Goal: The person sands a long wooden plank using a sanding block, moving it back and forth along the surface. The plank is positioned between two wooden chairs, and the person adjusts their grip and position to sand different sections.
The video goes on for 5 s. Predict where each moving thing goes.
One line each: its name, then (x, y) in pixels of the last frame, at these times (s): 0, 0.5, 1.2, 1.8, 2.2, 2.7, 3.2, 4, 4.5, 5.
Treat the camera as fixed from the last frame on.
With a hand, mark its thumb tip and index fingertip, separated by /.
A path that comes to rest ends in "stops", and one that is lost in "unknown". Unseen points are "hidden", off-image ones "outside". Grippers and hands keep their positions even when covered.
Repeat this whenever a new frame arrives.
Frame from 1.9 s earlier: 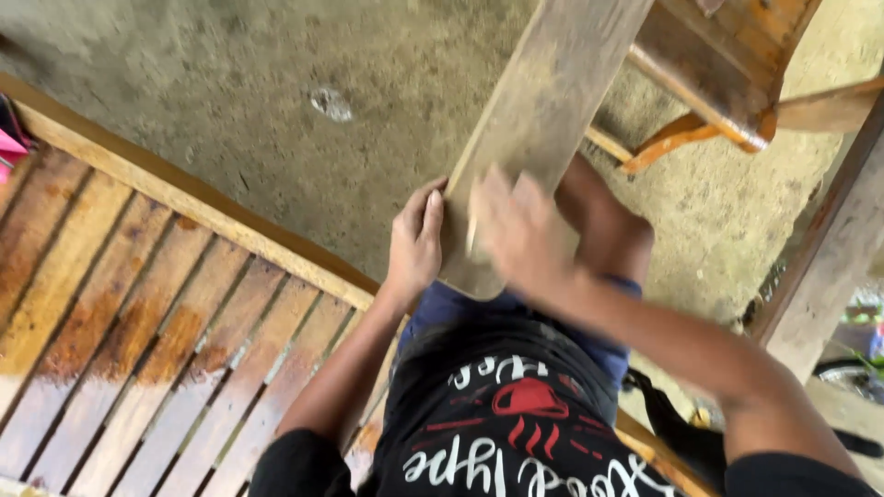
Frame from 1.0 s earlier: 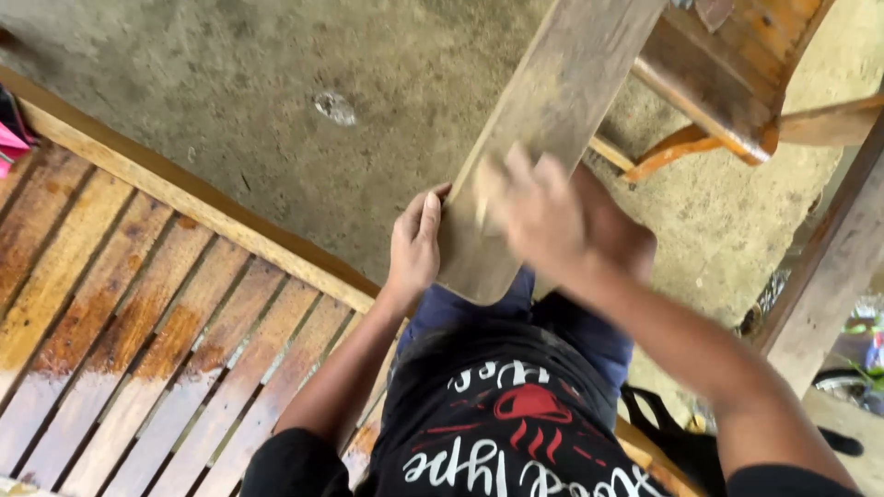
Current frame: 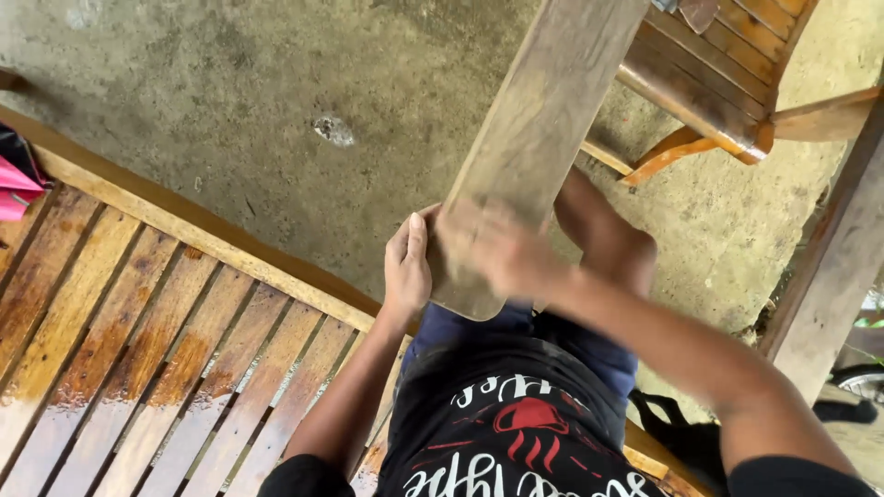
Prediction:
sandpaper-wrapped sanding block: (463, 232) (515, 173) (474, 273) (608, 75) (609, 198) (638, 252) (524, 291) (500, 277) (505, 288) (536, 211)
left hand: (419, 215)/(444, 204) (436, 221)/(444, 204) (446, 227)/(439, 198) (476, 248)/(452, 202) (550, 205)/(547, 125) (507, 295)/(527, 223) (527, 302)/(516, 294) (505, 282)/(492, 283) (517, 280)/(503, 280) (537, 221)/(529, 219)
right hand: (478, 239)/(453, 222) (509, 202)/(508, 164) (538, 169)/(563, 121) (607, 130)/(606, 80) (619, 198)/(612, 194) (638, 250)/(627, 240) (590, 300)/(553, 287) (587, 250)/(583, 262) (592, 253)/(595, 266) (595, 254)/(597, 269)

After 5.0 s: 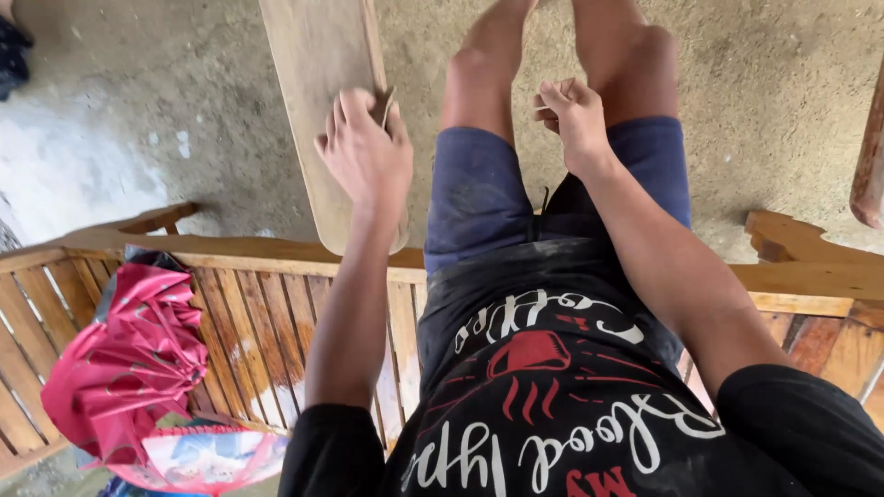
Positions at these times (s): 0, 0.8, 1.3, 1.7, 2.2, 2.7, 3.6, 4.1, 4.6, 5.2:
sandpaper-wrapped sanding block: (381, 109) (395, 203) (389, 273) (387, 188) hidden hidden outside outside (362, 32) (381, 163)
left hand: (393, 117)/(380, 122) (403, 185)/(386, 193) (405, 248)/(391, 265) (405, 174)/(370, 145) unknown
right hand: (545, 83)/(559, 99) (558, 74)/(568, 90) (559, 77)/(569, 91) (554, 82)/(560, 95) (576, 25)/(581, 49) (572, 31)/(578, 47) (595, 23)/(599, 39) (591, 32)/(599, 45) (586, 46)/(589, 65) (399, 188)/(408, 133)

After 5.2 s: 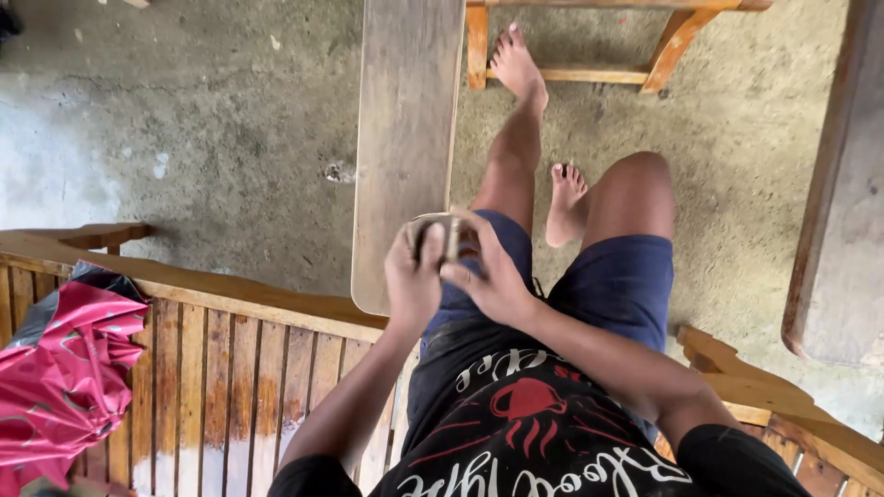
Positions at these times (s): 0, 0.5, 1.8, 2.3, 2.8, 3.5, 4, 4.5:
sandpaper-wrapped sanding block: (435, 239) (510, 152) outside outside outside outside outside hidden
left hand: (434, 222)/(437, 233) (463, 88)/(446, 25) outside outside outside outside outside outside
right hand: (446, 263)/(457, 217) (497, 140)/(499, 143) outside outside outside outside outside outside

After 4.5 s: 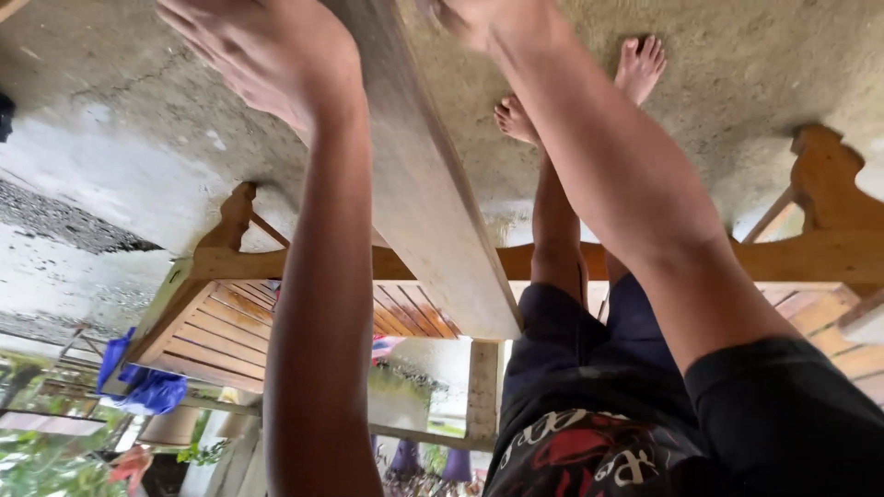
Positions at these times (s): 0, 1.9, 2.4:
left hand: outside outside (357, 199)/(339, 160)

